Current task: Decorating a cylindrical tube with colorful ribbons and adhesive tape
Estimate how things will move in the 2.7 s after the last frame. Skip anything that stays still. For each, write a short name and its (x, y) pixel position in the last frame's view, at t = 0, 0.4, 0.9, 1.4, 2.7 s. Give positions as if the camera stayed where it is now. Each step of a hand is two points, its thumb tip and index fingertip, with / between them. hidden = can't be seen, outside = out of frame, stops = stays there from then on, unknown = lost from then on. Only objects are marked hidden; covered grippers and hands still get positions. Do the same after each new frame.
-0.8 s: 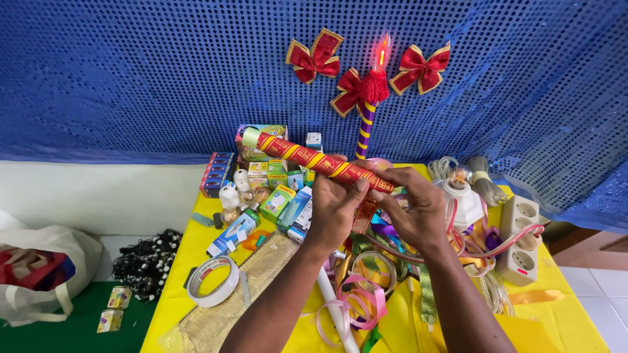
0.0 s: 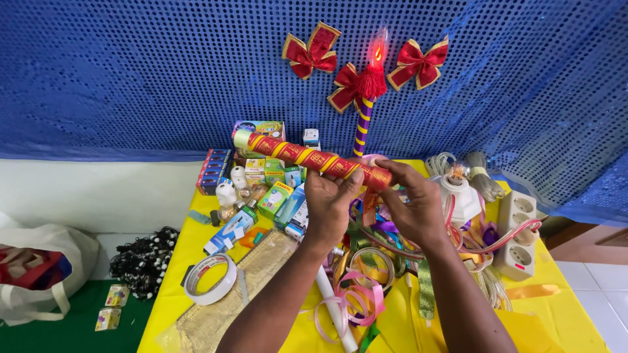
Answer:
red and yellow ribbon-wrapped tube: (314, 160) (322, 160) (294, 154) (315, 155) (314, 151)
red ribbon with gold print: (372, 198) (394, 193) (373, 197) (376, 181) (364, 189)
left hand: (364, 174)/(342, 155) (363, 172)/(337, 153) (348, 166)/(322, 150) (367, 180)/(351, 160) (349, 172)/(354, 157)
right hand: (380, 184)/(379, 161) (406, 176)/(395, 172) (389, 200)/(376, 176) (372, 184)/(376, 165) (377, 184)/(368, 167)

